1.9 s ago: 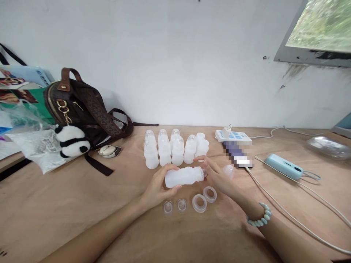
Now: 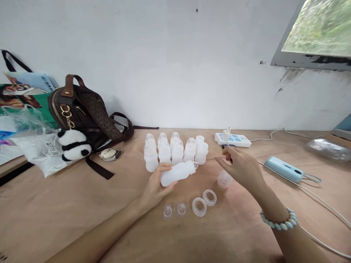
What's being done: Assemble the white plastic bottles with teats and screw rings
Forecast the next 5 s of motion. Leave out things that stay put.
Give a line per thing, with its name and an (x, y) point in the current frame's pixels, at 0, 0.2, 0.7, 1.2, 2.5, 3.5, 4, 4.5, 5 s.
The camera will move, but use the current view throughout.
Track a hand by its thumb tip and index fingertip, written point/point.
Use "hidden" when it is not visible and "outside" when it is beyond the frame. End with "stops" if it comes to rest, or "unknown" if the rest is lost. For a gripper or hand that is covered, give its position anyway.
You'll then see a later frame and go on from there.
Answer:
white plastic bottle: (175, 174) (175, 173) (177, 175) (180, 184) (178, 184) (190, 178) (195, 165) (192, 160) (189, 155)
screw ring with teat: (193, 167) (193, 166) (195, 168) (199, 179) (199, 181) (193, 166) (198, 154) (193, 148) (191, 144)
clear dome cap: (225, 178) (223, 176) (214, 164) (204, 179) (205, 181) (193, 164) (198, 151) (193, 146) (191, 142)
capped white plastic bottle: (190, 150) (190, 150) (190, 150) (190, 150) (190, 150) (190, 150) (190, 150) (189, 144) (187, 138)
left hand: (174, 181)/(171, 170) (174, 180)/(171, 170) (175, 183)/(173, 171) (179, 193)/(178, 179) (177, 186)/(174, 177) (183, 189)/(180, 185) (180, 188)/(179, 186) stops
right hand: (215, 159)/(223, 160) (222, 177)/(228, 175) (206, 169)/(205, 159) (194, 192)/(191, 173) (193, 190)/(192, 176) (189, 181)/(193, 170) (198, 173)/(204, 176) (192, 178)/(189, 176) (191, 180)/(188, 170)

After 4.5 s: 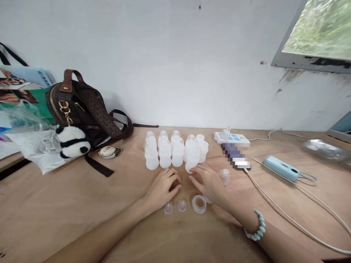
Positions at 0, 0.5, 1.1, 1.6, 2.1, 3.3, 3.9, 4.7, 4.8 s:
white plastic bottle: (202, 152) (202, 152) (202, 152) (202, 152) (202, 152) (202, 152) (202, 152) (185, 173) (183, 170)
translucent screw ring: (199, 204) (199, 204) (199, 204) (195, 193) (181, 206) (184, 198) (185, 190) stops
clear silicone teat: (182, 205) (182, 205) (182, 205) (182, 205) (182, 205) (185, 196) (186, 188) stops
left hand: (180, 185)/(180, 186) (180, 185)/(180, 187) (179, 186)/(180, 186) (180, 184)/(182, 187) (179, 179)/(181, 183) (186, 207)/(185, 197) (184, 195)/(193, 181) (182, 184)/(180, 167) (178, 180)/(177, 167)
right hand: (192, 176)/(190, 174) (191, 178)/(188, 168) (201, 172)/(205, 174) (197, 201)/(193, 192) (181, 218)/(177, 199) (186, 188)/(186, 193) (206, 161)/(203, 158) (201, 167)/(199, 167) (201, 166)/(202, 163)

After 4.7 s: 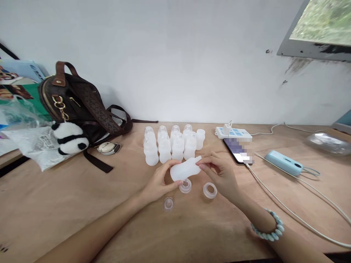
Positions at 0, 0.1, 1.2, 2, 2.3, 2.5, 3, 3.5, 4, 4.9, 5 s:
white plastic bottle: (185, 169) (183, 166) (177, 171) (182, 170) (181, 170) (183, 174) (181, 171) (180, 170) (179, 170) (185, 171) (184, 171)
translucent screw ring: (185, 186) (185, 186) (197, 169) (202, 167) (200, 167) (203, 172) (200, 168) (199, 167) (197, 169) (201, 164) (200, 163)
clear silicone teat: (185, 185) (185, 185) (203, 166) (208, 166) (206, 164) (208, 173) (206, 167) (205, 165) (203, 168) (206, 160) (205, 160)
left hand: (182, 180)/(180, 162) (178, 176)/(177, 163) (168, 166)/(172, 167) (176, 178)/(178, 164) (176, 177)/(178, 163) (178, 180)/(180, 166) (176, 176)/(177, 164) (174, 174)/(176, 163) (173, 168)/(176, 167) (180, 181)/(180, 168) (180, 180)/(180, 167)
right hand: (202, 163)/(200, 163) (202, 161)/(203, 158) (197, 173)/(193, 163) (204, 156)/(208, 179) (198, 165)/(208, 180) (198, 160)/(202, 168) (195, 171)/(199, 178) (197, 173)/(199, 157) (196, 176)/(196, 165) (195, 173)/(196, 166) (200, 167)/(197, 160)

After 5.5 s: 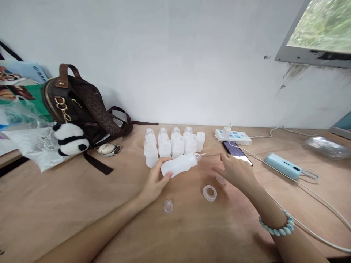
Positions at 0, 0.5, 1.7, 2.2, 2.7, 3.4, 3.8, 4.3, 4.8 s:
white plastic bottle: (177, 165) (178, 165) (182, 178) (181, 173) (206, 158) (205, 150) (202, 149) stops
translucent screw ring: (194, 159) (194, 159) (201, 176) (200, 172) (223, 153) (208, 141) (204, 140) stops
clear silicone teat: (199, 156) (200, 157) (208, 176) (208, 171) (229, 151) hidden hidden hidden hidden
clear silicone teat: (168, 206) (168, 206) (168, 206) (168, 206) (168, 206) (168, 206) (168, 206) (175, 193) (180, 184)
clear dome cap: (222, 176) (220, 154) (209, 176) (208, 172) (229, 151) (209, 138) (206, 138) stops
left hand: (172, 171)/(172, 163) (172, 170)/(172, 162) (178, 185)/(178, 171) (175, 179)/(175, 166) (185, 190)/(183, 167) (183, 186)/(184, 169) (181, 182)/(184, 180) (182, 202)/(178, 195) (181, 190)/(185, 174)
right hand: (213, 165)/(222, 164) (213, 154)/(219, 152) (195, 182)/(194, 170) (196, 182)/(200, 161) (201, 165)/(204, 158) (207, 159)/(208, 149) (208, 156)/(210, 154) (204, 180)/(208, 179) (206, 188)/(206, 188)

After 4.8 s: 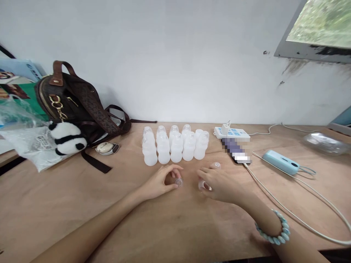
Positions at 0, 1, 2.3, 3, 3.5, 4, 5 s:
white plastic bottle: (199, 134) (199, 134) (199, 134) (213, 133) (176, 168) (171, 162) (172, 171)
translucent screw ring: (204, 186) (185, 191) (184, 191) (183, 191) (184, 189) (184, 182) (192, 169)
clear silicone teat: (179, 181) (185, 191) (185, 189) (184, 190) (185, 188) (184, 181) (198, 168)
left hand: (180, 187)/(184, 172) (192, 201)/(186, 192) (187, 201)/(191, 188) (188, 205)/(190, 187) (178, 183)/(171, 160) (169, 167)/(166, 161) (168, 166)/(171, 171)
right hand: (204, 185)/(204, 185) (184, 185)/(185, 188) (212, 146)/(207, 138) (226, 135)/(227, 136) (195, 166)/(196, 164) (182, 189)/(184, 182) (191, 174)/(188, 162)

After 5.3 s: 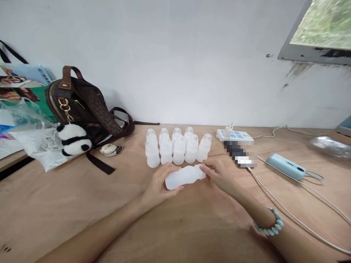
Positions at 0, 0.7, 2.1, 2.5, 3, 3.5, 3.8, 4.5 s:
white plastic bottle: (182, 178) (179, 170) (182, 176) (185, 181) (180, 176) (182, 176) (176, 169) (176, 170)
translucent screw ring: (201, 172) (197, 163) (200, 172) (203, 176) (198, 172) (199, 171) (193, 162) (193, 164)
clear silicone teat: (202, 167) (203, 160) (206, 171) (205, 171) (204, 170) (205, 168) (198, 159) (199, 162)
clear dome cap: (217, 172) (217, 172) (217, 172) (217, 172) (217, 172) (217, 169) (216, 167) (212, 157)
left hand: (182, 185)/(180, 171) (178, 177)/(176, 166) (180, 182)/(179, 171) (183, 190)/(183, 175) (180, 182)/(178, 172) (181, 185)/(179, 171) (175, 175)/(173, 165) (175, 177)/(173, 167)
right hand: (197, 165)/(204, 177) (218, 148)/(218, 147) (202, 165)/(197, 156) (197, 168)/(201, 177) (195, 170)/(193, 169) (198, 167)/(197, 166) (209, 170)/(213, 170) (208, 156)/(207, 154)

